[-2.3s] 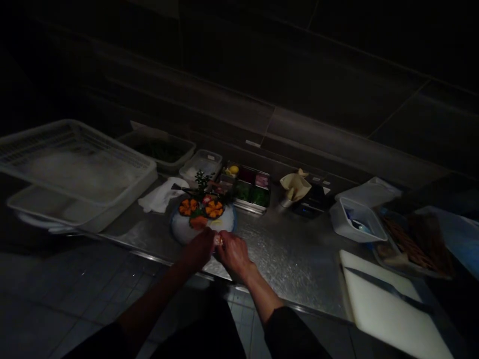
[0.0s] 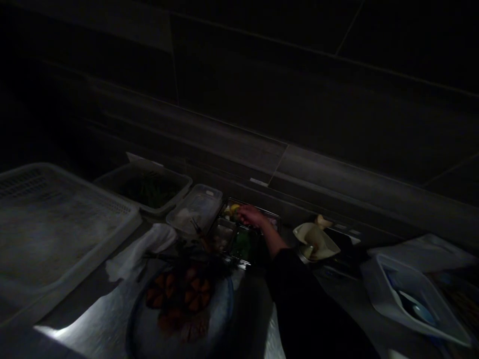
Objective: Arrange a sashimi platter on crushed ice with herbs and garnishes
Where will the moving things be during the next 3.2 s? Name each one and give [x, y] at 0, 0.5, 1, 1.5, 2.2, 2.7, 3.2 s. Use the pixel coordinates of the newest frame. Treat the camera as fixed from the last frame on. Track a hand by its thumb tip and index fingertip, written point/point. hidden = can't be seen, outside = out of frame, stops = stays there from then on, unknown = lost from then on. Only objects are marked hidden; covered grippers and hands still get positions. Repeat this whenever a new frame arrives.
right hand: [238, 209]/[238, 216] outside outside outside outside outside outside

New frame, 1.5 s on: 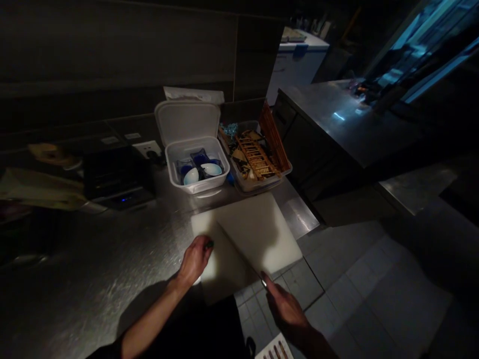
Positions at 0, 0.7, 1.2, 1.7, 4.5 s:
black-handled kitchen knife: [245, 259] [240, 266] [250, 276] [252, 269] hidden
right hand: [271, 293]/[260, 274] [271, 307]/[258, 286] [296, 311]/[274, 290] [292, 300]/[270, 279] outside

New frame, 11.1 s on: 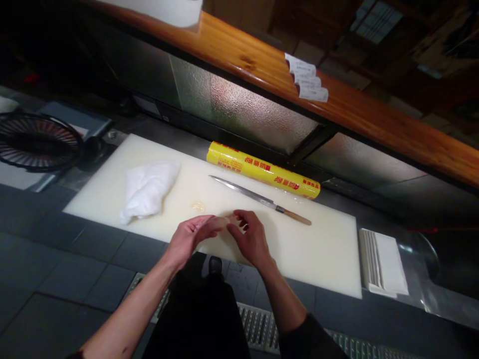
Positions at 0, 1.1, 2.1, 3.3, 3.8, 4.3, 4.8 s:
pale pink fish slices: [222, 223] [221, 228] outside hidden hidden hidden hidden
thin lemon slices: [219, 220] [217, 225] outside hidden hidden hidden hidden
left hand: [215, 224]/[217, 219] [218, 234]/[218, 225] unknown
right hand: [233, 225]/[235, 216] [225, 227]/[225, 223] outside unknown

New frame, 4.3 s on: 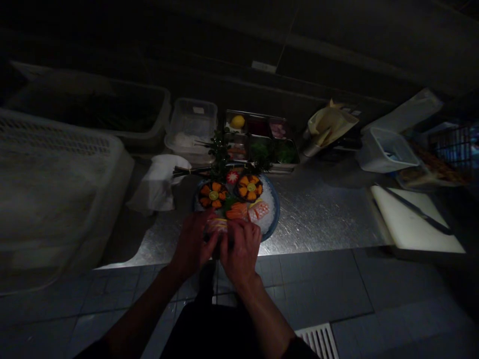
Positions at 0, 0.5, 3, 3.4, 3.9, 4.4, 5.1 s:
thin lemon slices: [219, 222] [220, 221] [225, 214] [225, 214] [225, 214] hidden hidden
green shiso leaf: hidden hidden [350, 108] [341, 122] [331, 128] [342, 102] [373, 148]
left hand: [216, 231]/[216, 211] [217, 228]/[216, 211] [320, 125]/[312, 130] [311, 133]/[307, 136] [309, 140]/[301, 140] [310, 134]/[297, 130] [338, 172]/[327, 167]
right hand: [227, 234]/[228, 223] [228, 232]/[229, 224] [328, 125]/[324, 120] [314, 133]/[308, 134] [315, 133]/[312, 140] [336, 113]/[327, 121] [350, 159]/[341, 167]

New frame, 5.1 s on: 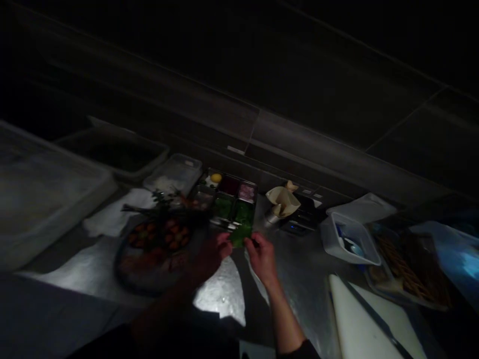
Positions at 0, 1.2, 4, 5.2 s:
green shiso leaf: [239, 236] [109, 303] outside hidden
left hand: [232, 247]/[235, 241] [124, 306]/[123, 286] unknown
right hand: [247, 240]/[244, 243] [152, 285]/[151, 286] unknown

